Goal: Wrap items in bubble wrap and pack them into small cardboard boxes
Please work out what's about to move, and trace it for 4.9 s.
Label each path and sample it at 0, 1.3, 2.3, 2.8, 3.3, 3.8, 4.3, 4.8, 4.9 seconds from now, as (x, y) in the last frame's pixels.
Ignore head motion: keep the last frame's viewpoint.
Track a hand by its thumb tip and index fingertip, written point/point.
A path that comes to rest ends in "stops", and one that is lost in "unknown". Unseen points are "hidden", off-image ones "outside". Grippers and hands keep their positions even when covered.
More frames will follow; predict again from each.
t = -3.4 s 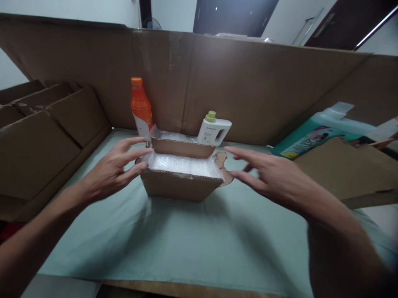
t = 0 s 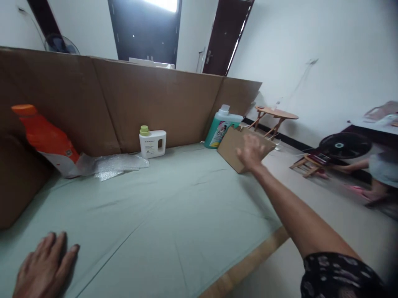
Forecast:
small cardboard box with white carton inside: (243, 149) (147, 195) (145, 182) (135, 187) (135, 187) (135, 187) (130, 169) stops
long bubble wrap strip: (112, 164) (112, 164) (67, 272) outside outside (148, 247) (148, 247) (153, 270) (153, 286)
right hand: (232, 144)/(232, 140) (163, 211)/(166, 200) (161, 204)/(163, 195) (153, 275)/(144, 232) (159, 288)/(161, 285) (165, 209)/(166, 194) (149, 185)/(151, 176) (193, 237)/(197, 239) (192, 255)/(194, 255)

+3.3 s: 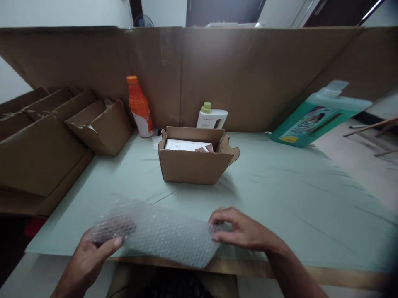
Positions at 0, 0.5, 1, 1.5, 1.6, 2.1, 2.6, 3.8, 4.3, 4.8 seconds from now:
small cardboard box with white carton inside: (194, 157) (194, 157) (189, 143) stops
long bubble wrap strip: (159, 232) (194, 209) (194, 209) (196, 226) (196, 235) (186, 237) (184, 218) hidden hidden (182, 209)
right hand: (207, 236)/(207, 236) (214, 186)/(215, 175) (201, 163)/(203, 156) (237, 221)/(240, 225) (235, 234)/(235, 235) (203, 275)/(197, 267) (211, 265)/(207, 240) unknown

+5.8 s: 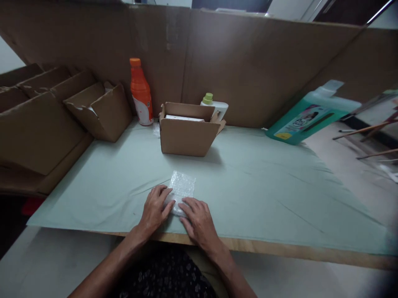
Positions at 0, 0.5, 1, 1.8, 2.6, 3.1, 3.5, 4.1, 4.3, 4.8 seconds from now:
small cardboard box with white carton inside: (188, 131) (188, 131) (188, 131) (192, 131) (195, 131) (194, 131) (193, 132) (161, 157) (189, 145) (157, 155)
long bubble wrap strip: (180, 194) (181, 196) (181, 204) (242, 139) (217, 127) (213, 125) (213, 126) (191, 156) (217, 146) (182, 148)
left hand: (171, 201)/(172, 191) (173, 193)/(173, 183) (179, 201)/(175, 188) (175, 133)/(180, 132) (179, 131)/(184, 131) (179, 130)/(185, 126) (169, 142)/(160, 125) (147, 171)/(140, 166) (160, 165)/(156, 159) (134, 177)/(131, 173)
right hand: (182, 216)/(177, 206) (185, 208)/(182, 196) (184, 208)/(185, 194) (240, 151)/(237, 148) (212, 129)/(211, 128) (209, 124)/(211, 125) (228, 135)/(229, 128) (189, 169)/(191, 157) (203, 165)/(208, 161) (176, 165)/(180, 162)

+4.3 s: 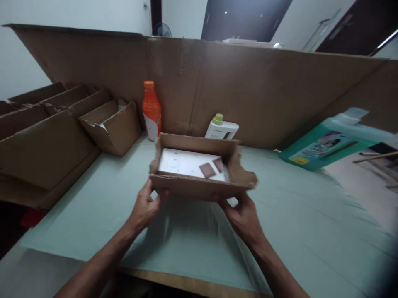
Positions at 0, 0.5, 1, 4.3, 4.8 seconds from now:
small cardboard box with white carton inside: (196, 171) (161, 178) (76, 169) (79, 165) (79, 165)
long bubble wrap strip: (226, 173) (190, 171) hidden (113, 160) (184, 160)
left hand: (164, 191)/(159, 182) (135, 202)/(132, 194) (85, 200)/(58, 194) (81, 150)/(80, 156) (116, 102)/(114, 103)
right hand: (211, 194)/(216, 188) (181, 191)/(185, 185) (118, 166)/(119, 148) (132, 196)/(145, 154) (191, 165)/(191, 159)

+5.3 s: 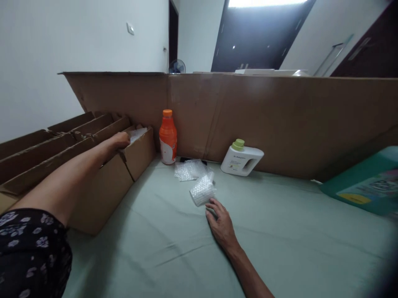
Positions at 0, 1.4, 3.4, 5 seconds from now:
wide bubble wrap sheet: (137, 135) (193, 179) stops
folded bubble wrap piece: hidden hidden (108, 113) (199, 173)
left hand: (136, 134)/(132, 133) (80, 148)/(78, 149) (94, 113)/(95, 108) (97, 128)/(92, 128)
right hand: (208, 210)/(205, 205) (214, 203)/(212, 199) (198, 178)/(210, 168) (197, 179)/(205, 168)

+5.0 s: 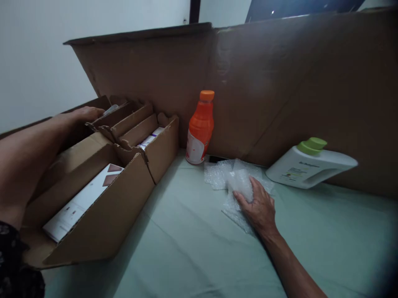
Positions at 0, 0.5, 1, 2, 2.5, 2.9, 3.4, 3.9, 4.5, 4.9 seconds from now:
small cardboard box with white carton inside: (93, 207) (93, 207) (93, 207) (93, 207) (93, 207) (93, 207) (93, 207) (93, 207) (85, 215) outside
folded bubble wrap piece: (241, 185) (241, 186) (248, 186) (250, 190) (250, 190) (250, 190) (250, 190) hidden hidden hidden
folded bubble wrap piece: (111, 109) (110, 86) (107, 34) (212, 165) (214, 168) (269, 206) stops
rolled bubble wrap piece: hidden hidden hidden hidden (6, 140) (143, 159) (242, 173) stops
right hand: (237, 191)/(248, 176) (237, 191)/(248, 177) (245, 190)/(256, 177) (208, 176)/(208, 168) (208, 178)/(208, 169) (242, 196)/(237, 187) (243, 236)/(238, 215) (246, 224)/(235, 211) (118, 192)/(110, 189) unknown

